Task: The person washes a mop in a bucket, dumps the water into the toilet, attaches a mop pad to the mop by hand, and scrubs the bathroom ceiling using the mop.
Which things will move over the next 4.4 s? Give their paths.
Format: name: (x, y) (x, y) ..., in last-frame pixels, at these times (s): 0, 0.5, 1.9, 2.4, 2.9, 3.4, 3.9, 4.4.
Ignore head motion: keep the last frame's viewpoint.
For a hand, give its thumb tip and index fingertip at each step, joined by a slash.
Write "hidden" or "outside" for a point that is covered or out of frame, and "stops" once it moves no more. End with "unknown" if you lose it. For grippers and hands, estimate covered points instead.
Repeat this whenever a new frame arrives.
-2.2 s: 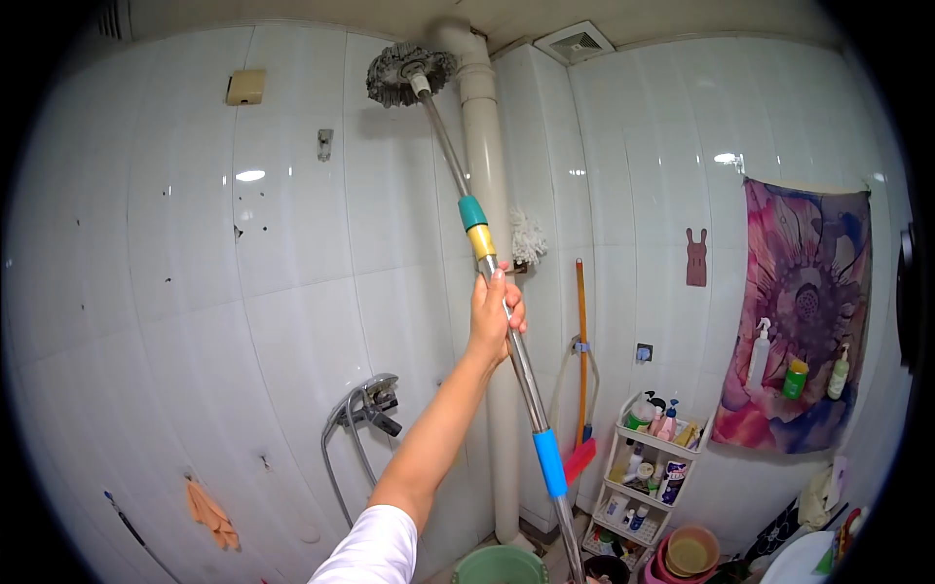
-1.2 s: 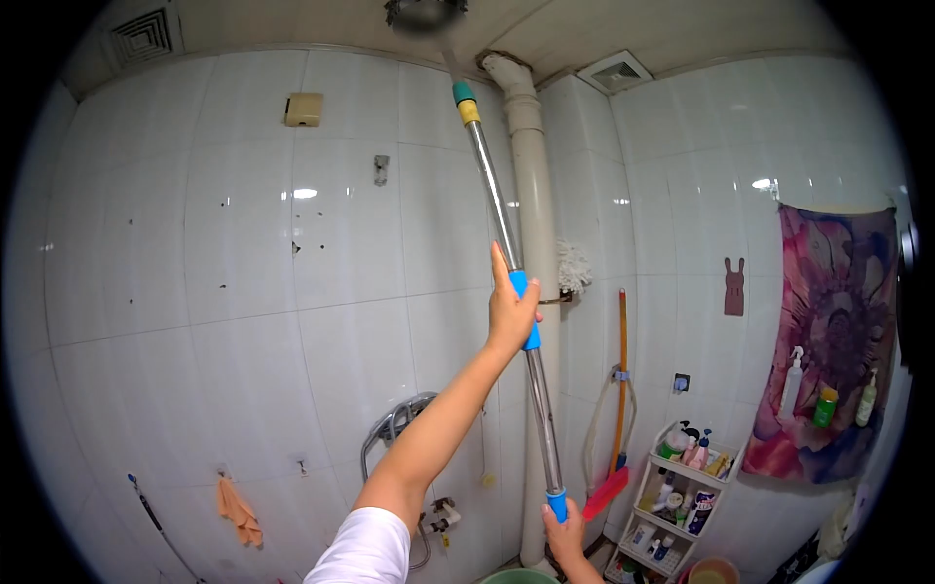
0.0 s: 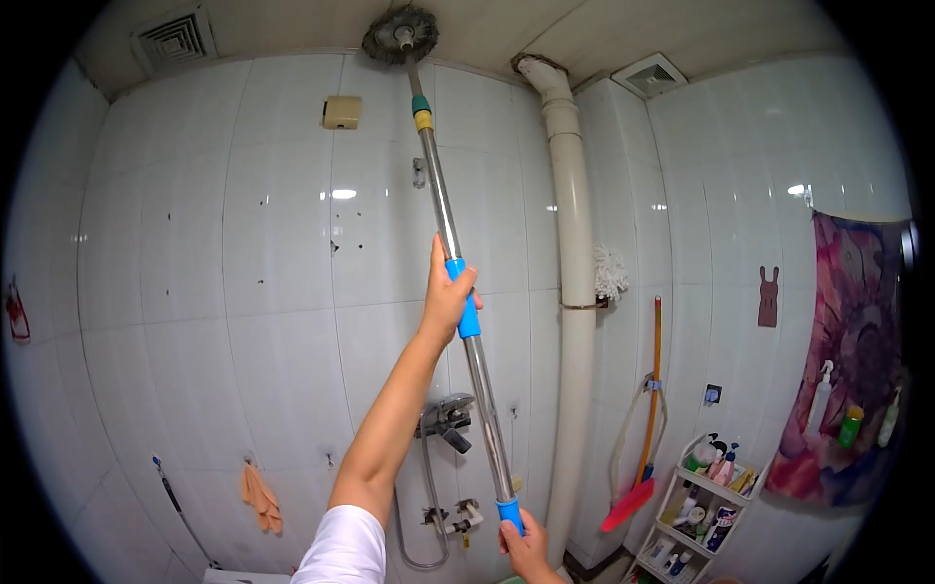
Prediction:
steel mop with blue grips and gray head: (456, 266) (481, 276) (349, 238) (287, 243) (194, 247) (196, 172) (323, 203) (105, 155)
left hand: (475, 270)/(438, 236) (507, 284)/(459, 234) (382, 274)/(311, 205) (299, 287)/(251, 211) (196, 284)/(161, 210) (207, 208)/(166, 127) (379, 247)/(290, 154) (102, 186)/(99, 111)
right hand: (502, 521)/(501, 515) (515, 545)/(519, 533) outside/(449, 563) outside/(376, 564) outside/(359, 573) outside outside outside

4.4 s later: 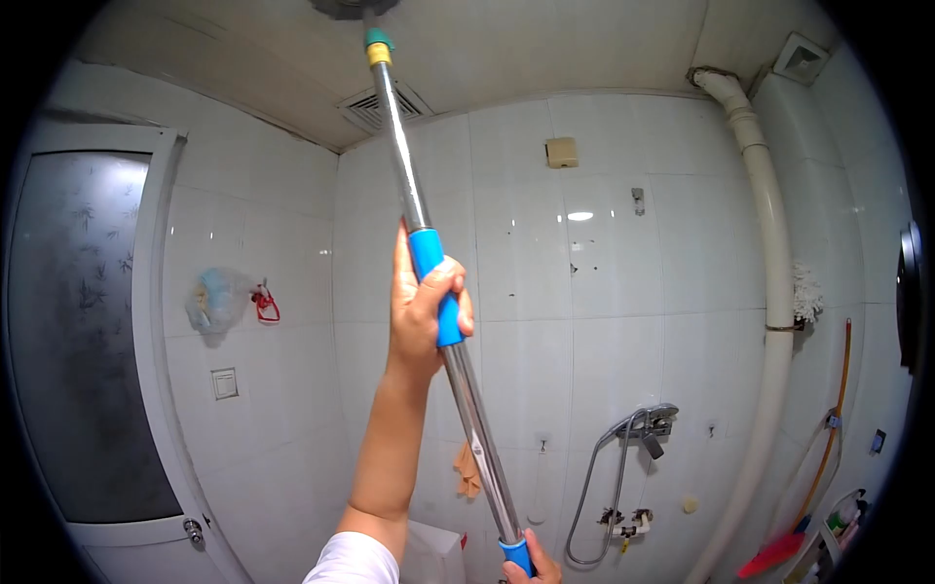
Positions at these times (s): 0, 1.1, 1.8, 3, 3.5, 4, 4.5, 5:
steel mop with blue grips and gray head: (425, 241) (524, 226) (396, 188) (495, 218) (468, 230) (445, 241) (461, 246) (471, 251)
left hand: (450, 266)/(412, 219) (556, 257)/(505, 201) (427, 217)/(381, 163) (526, 256)/(480, 216) (484, 298)/(449, 255) (459, 293)/(433, 261) (478, 290)/(451, 262) (487, 282)/(462, 261)
right hand: (504, 563)/(526, 528) (516, 576)/(543, 539) (491, 560)/(514, 522) (503, 523)/(528, 486) (465, 489)/(490, 463) (445, 453)/(466, 432) (471, 437)/(486, 418) (488, 416)/(501, 398)

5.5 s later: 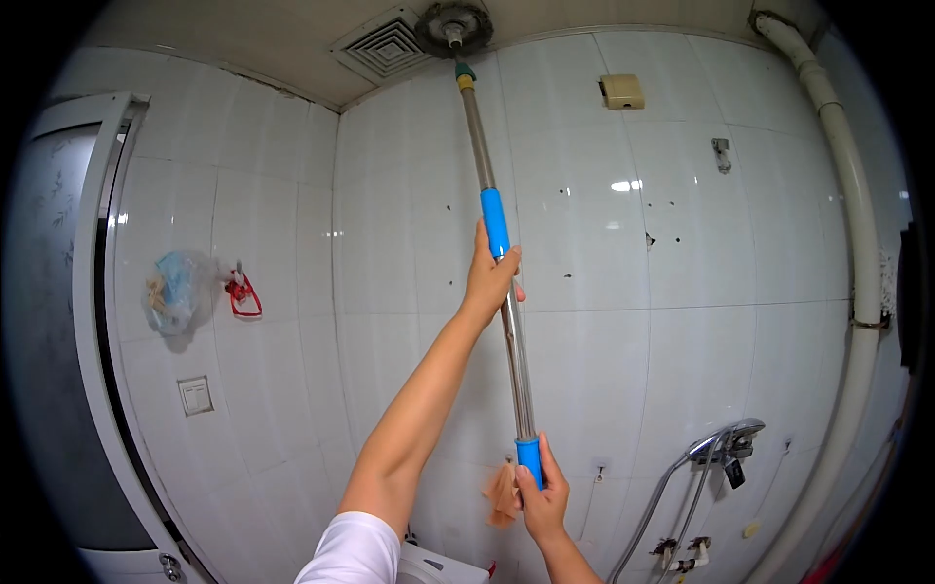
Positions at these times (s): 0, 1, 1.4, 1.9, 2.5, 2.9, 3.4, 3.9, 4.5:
steel mop with blue grips and gray head: (491, 199) (512, 193) (602, 189) (539, 170) (415, 163) (388, 174) (360, 184) (341, 194) (340, 199)
left hand: (520, 251)/(489, 218) (541, 242)/(511, 212) (624, 243)/(591, 206) (572, 225)/(532, 188) (449, 213)/(416, 182) (417, 220)/(390, 193) (387, 227)/(365, 199) (367, 231)/(344, 207) (370, 236)/(354, 215)
right hand: (521, 470)/(541, 437) (544, 464)/(568, 434) (595, 457)/(618, 428) (579, 452)/(597, 420) (479, 434)/(496, 399) (445, 427)/(460, 398) (407, 423)/(424, 395) (388, 416)/(407, 386) (399, 431)/(417, 405)

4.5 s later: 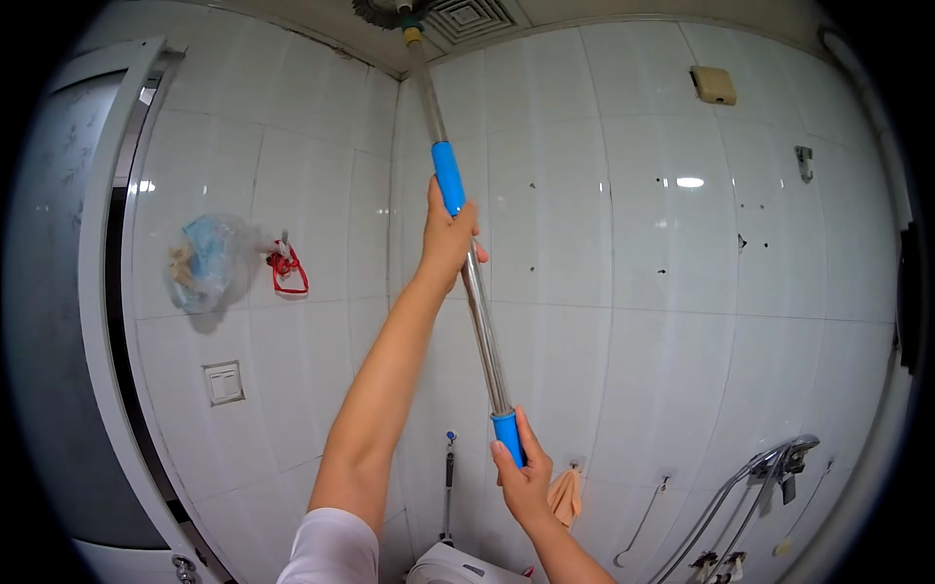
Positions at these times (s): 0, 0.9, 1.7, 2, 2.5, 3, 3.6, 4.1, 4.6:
steel mop with blue grips and gray head: (443, 153) (437, 143) (453, 396) (473, 468) (487, 504) (463, 543) (478, 558) (483, 575) (487, 577)
left hand: (478, 203)/(452, 177) (472, 180)/(444, 160) (357, 223)/(392, 227) (377, 266)/(404, 271) (391, 259)/(411, 275) (381, 376)/(373, 375) (406, 402)/(398, 406) (413, 437)/(403, 430) (416, 457)/(408, 453)
right hand: (495, 445)/(515, 413) (499, 402)/(517, 365) outside outside outside outside outside outside outside

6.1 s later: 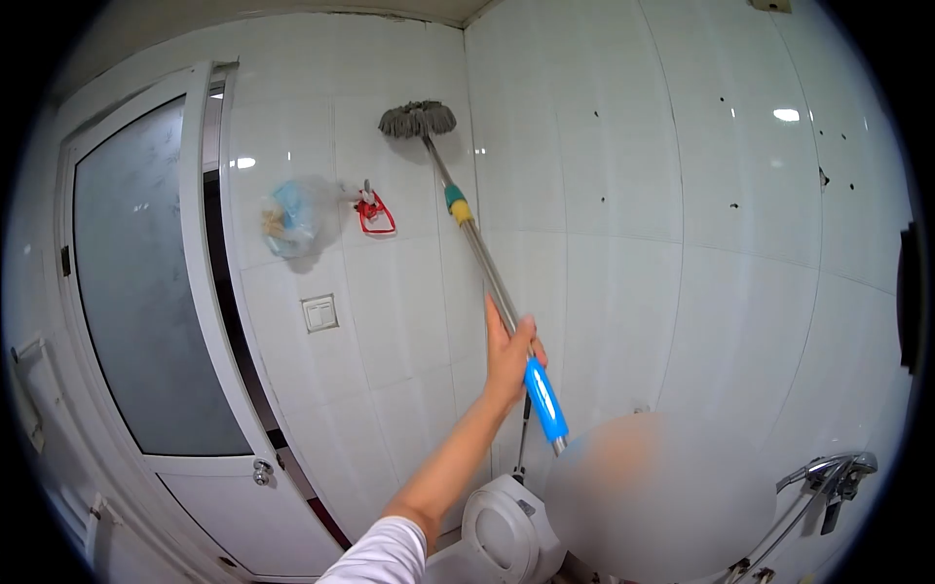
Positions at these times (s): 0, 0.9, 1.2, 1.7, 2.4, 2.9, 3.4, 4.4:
steel mop with blue grips and gray head: (504, 311) (501, 122) (488, 85) (458, 52) (394, 81) (328, 112) (274, 125) (90, 181)
left hand: (532, 306)/(488, 279) (570, 136)/(547, 141) (581, 114)/(554, 113) (578, 70)/(569, 84) (506, 126)/(483, 133) (433, 165)/(410, 148) (362, 184)/(345, 151) (159, 217)/(165, 191)
right hand: outside (681, 499)/(665, 396) (709, 438)/(680, 328) (759, 495)/(751, 303) (569, 555)/(614, 391) outside/(545, 460) outside/(496, 491) outside/(264, 523)

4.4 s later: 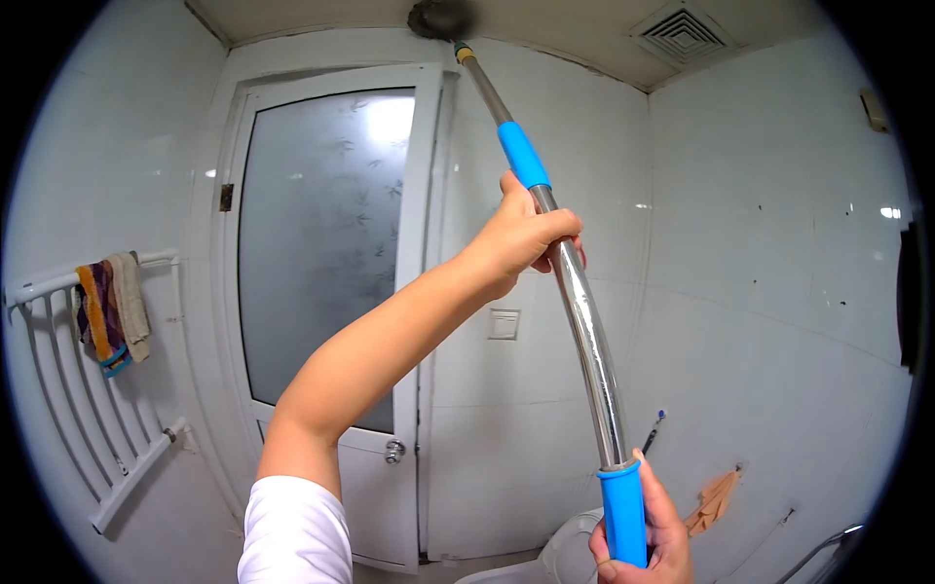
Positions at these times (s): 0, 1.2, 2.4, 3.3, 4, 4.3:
steel mop with blue grips and gray head: (522, 153) (341, 121) (463, 166) (691, 212) (718, 232) (654, 218)
left hand: (585, 222)/(545, 194) (427, 210)/(391, 157) (531, 289)/(481, 206) (708, 302)/(679, 257) (732, 317)/(704, 268) (686, 318)/(649, 254)
right hand: (605, 561)/(633, 457) outside/(510, 569) outside/(537, 574) outside/(662, 549) outside/(686, 527) outside/(647, 545)

